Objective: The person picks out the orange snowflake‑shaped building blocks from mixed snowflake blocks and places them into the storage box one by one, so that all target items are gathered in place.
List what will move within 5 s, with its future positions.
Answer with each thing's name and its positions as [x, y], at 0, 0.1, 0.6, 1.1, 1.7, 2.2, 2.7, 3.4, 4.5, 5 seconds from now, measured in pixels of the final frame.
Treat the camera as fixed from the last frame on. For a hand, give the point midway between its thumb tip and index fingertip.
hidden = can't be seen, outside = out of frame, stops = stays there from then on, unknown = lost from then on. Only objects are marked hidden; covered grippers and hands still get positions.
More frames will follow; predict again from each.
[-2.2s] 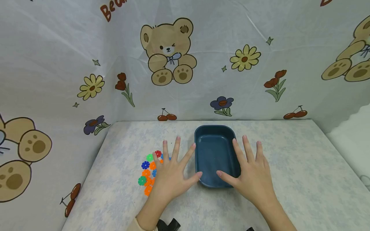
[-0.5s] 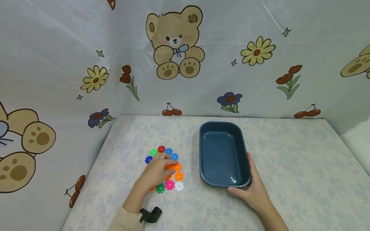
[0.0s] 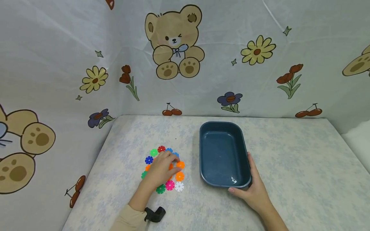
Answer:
orange snowflake block: [180, 165] [181, 165] [180, 165] [181, 165] [182, 162] [205, 143] [230, 134] [230, 138] [230, 141] [230, 141]
left hand: [183, 167] [184, 168] [184, 168] [185, 168] [187, 164] [210, 144] [234, 135] [236, 138] [239, 138] [194, 160]

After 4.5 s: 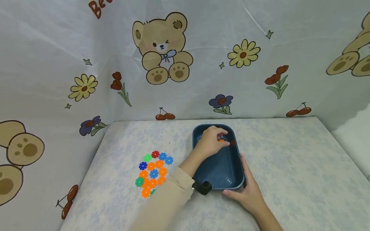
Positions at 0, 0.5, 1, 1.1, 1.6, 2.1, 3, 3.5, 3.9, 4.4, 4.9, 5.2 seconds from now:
orange snowflake block: [175, 183] [175, 183] [175, 183] [175, 183] [176, 183] [177, 180] [176, 172] [190, 160] [210, 149] [225, 149] [225, 151] [224, 152]
left hand: [231, 139] [186, 163] [177, 183] [180, 185] [181, 185] [182, 181] [182, 174] [197, 162] [217, 151] [232, 151] stops

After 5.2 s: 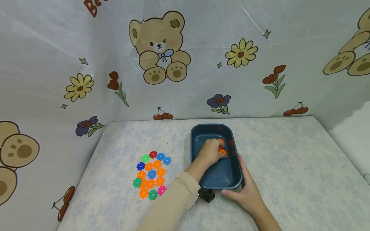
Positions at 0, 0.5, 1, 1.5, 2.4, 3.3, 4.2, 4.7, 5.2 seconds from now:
orange snowflake block: [160, 182] [160, 182] [160, 182] [160, 182] [160, 182] [162, 179] [164, 180] [165, 179] [168, 177]
left hand: [229, 152] [227, 149] [228, 148] [222, 149] [160, 183] [165, 182] [168, 183] [169, 182] [173, 179]

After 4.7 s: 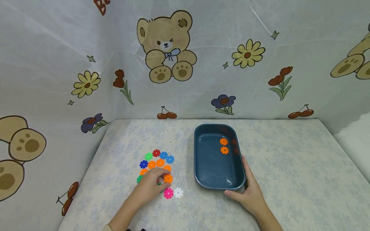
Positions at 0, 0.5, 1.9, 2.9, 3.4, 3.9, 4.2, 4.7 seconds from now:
orange snowflake block: [168, 178] [171, 176] [226, 159] stops
left hand: [172, 181] [176, 178] [232, 160] [231, 158] [213, 156] [165, 169] [168, 171] [169, 172]

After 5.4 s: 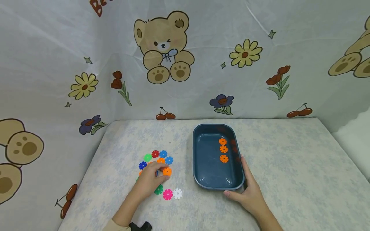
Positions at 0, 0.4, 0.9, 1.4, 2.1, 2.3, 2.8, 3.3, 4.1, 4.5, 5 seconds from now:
orange snowflake block: [167, 171] [167, 172] [168, 173] [180, 168] [219, 167] [222, 168] [224, 169] stops
left hand: [171, 174] [171, 174] [172, 175] [185, 170] [224, 170] [227, 171] [230, 171] [230, 168] [225, 167] [185, 164] [165, 163]

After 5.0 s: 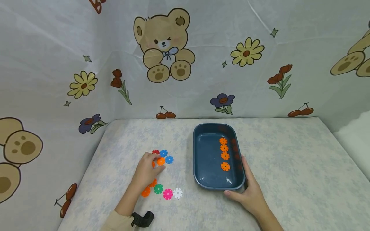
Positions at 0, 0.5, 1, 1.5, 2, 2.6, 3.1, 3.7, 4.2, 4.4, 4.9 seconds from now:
orange snowflake block: [161, 162] [162, 163] [162, 164] [161, 165] [161, 167] [188, 167] [215, 172] [222, 178] [228, 177] stops
left hand: [165, 163] [165, 165] [167, 166] [167, 167] [167, 168] [194, 170] [221, 175] [229, 180] [233, 180] [234, 178] [191, 181]

